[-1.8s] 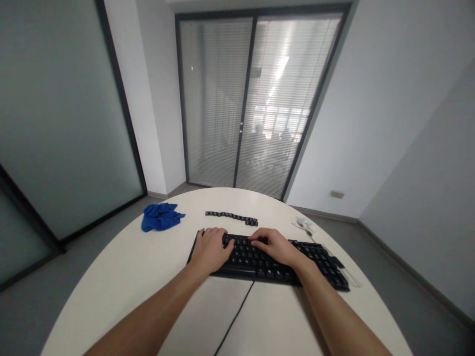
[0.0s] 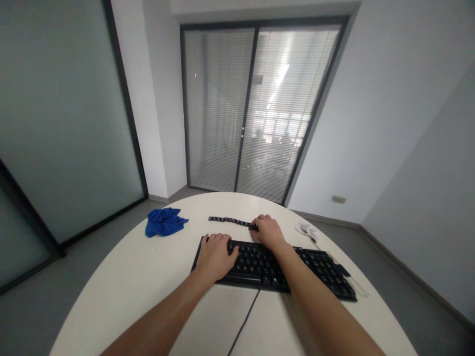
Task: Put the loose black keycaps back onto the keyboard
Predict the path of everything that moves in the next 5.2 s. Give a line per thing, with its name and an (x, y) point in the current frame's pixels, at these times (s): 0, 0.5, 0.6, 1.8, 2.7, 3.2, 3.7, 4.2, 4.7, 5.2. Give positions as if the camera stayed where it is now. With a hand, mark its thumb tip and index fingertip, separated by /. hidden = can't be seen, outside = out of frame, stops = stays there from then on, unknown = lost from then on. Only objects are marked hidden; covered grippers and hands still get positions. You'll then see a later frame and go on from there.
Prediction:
black keycap: (251, 228) (254, 229) (258, 236) (260, 249) hidden hidden hidden hidden hidden hidden
black keycap: (255, 229) (255, 229) (255, 229) (255, 229) (255, 229) (255, 229) (257, 228) (268, 245) stops
right hand: (254, 231)/(252, 226) (256, 231)/(255, 229) (259, 238)/(255, 235) (263, 251)/(258, 251) (262, 252)/(259, 251) (259, 232)/(257, 227) (259, 228)/(257, 226) (271, 249)/(267, 249) (270, 252)/(267, 252) (270, 252)/(268, 255)

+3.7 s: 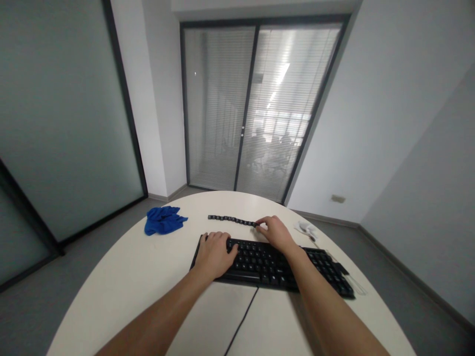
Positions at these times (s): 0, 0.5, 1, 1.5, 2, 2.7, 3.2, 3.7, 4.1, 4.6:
black keycap: (257, 226) (268, 244) (268, 246) (267, 247) (267, 248) (267, 248) hidden hidden hidden hidden
black keycap: (259, 229) (259, 229) (259, 229) (259, 229) (259, 229) (259, 229) (259, 229) (259, 229) (259, 228) (267, 235)
right hand: (258, 227)/(257, 225) (270, 247)/(267, 247) (270, 251)/(266, 250) (270, 250)/(268, 253) (269, 251)/(267, 251) (269, 252)/(267, 253) (268, 240)/(266, 243) (265, 232)/(263, 229) (262, 229)/(259, 227) (268, 236)/(266, 234)

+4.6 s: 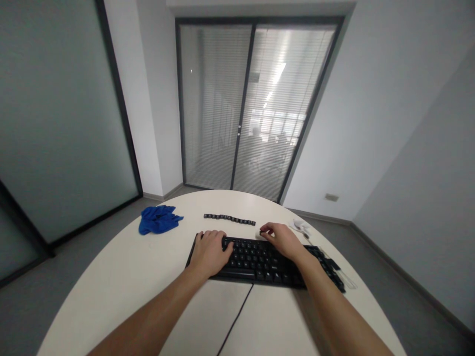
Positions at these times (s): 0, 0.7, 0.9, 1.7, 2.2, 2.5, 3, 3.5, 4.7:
black keycap: (262, 233) (268, 246) (267, 246) (267, 246) hidden hidden hidden hidden hidden
black keycap: (206, 216) (206, 216) (206, 216) (206, 216) (206, 216) (206, 216) (206, 216) (205, 215) (197, 234)
left hand: (231, 242)/(226, 240) (231, 242)/(227, 239) (231, 242)/(227, 239) (230, 242)/(227, 240) (231, 242)/(227, 240) (231, 243)/(227, 241) (201, 221)/(203, 215) (202, 221)/(205, 209) (199, 234)/(199, 232)
right hand: (263, 234)/(261, 232) (268, 248)/(265, 248) (268, 249)/(264, 251) (269, 254)/(263, 256) (264, 246)/(267, 254) (250, 253)/(248, 239) (251, 258)/(247, 246) (249, 253)/(246, 244) (248, 254)/(245, 244)

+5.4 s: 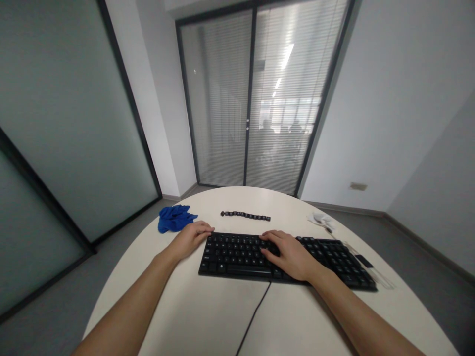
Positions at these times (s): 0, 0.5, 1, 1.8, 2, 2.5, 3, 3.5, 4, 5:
black keycap: (223, 214) (223, 214) (223, 214) (223, 214) (223, 214) (221, 214) (210, 230) (217, 230) (223, 234) (224, 233)
left hand: (211, 233)/(216, 234) (212, 234)/(214, 234) (208, 238)/(216, 237) (212, 223)/(213, 219) (217, 218)/(217, 213) (222, 220)/(223, 217) (219, 229)/(222, 226) (218, 231)/(220, 227) (222, 236)/(226, 232) (222, 233)/(226, 232)

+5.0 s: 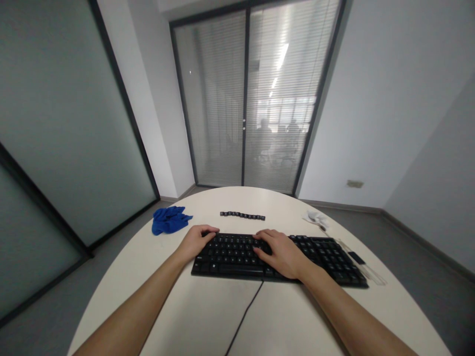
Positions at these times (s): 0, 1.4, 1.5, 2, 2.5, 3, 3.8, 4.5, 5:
black keycap: (222, 214) (222, 214) (222, 214) (222, 214) (222, 214) (221, 217) (218, 221) (222, 231) (222, 234)
left hand: (215, 233)/(220, 232) (218, 243)/(221, 242) (217, 240)/(221, 240) (215, 223)/(218, 217) (219, 219)/(223, 208) (222, 220)/(221, 217) (219, 224)/(219, 224) (220, 234)/(224, 231) (219, 234)/(225, 232)

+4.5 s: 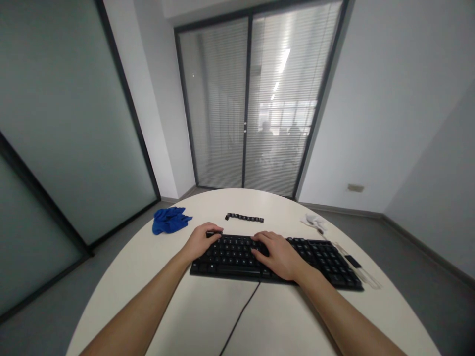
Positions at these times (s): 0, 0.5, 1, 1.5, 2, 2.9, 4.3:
left hand: (219, 236)/(223, 233) (218, 235)/(224, 234) (217, 236)/(222, 236) (217, 236)/(221, 235) (216, 236)/(222, 237) (222, 240)/(223, 239) (223, 223)/(219, 227)

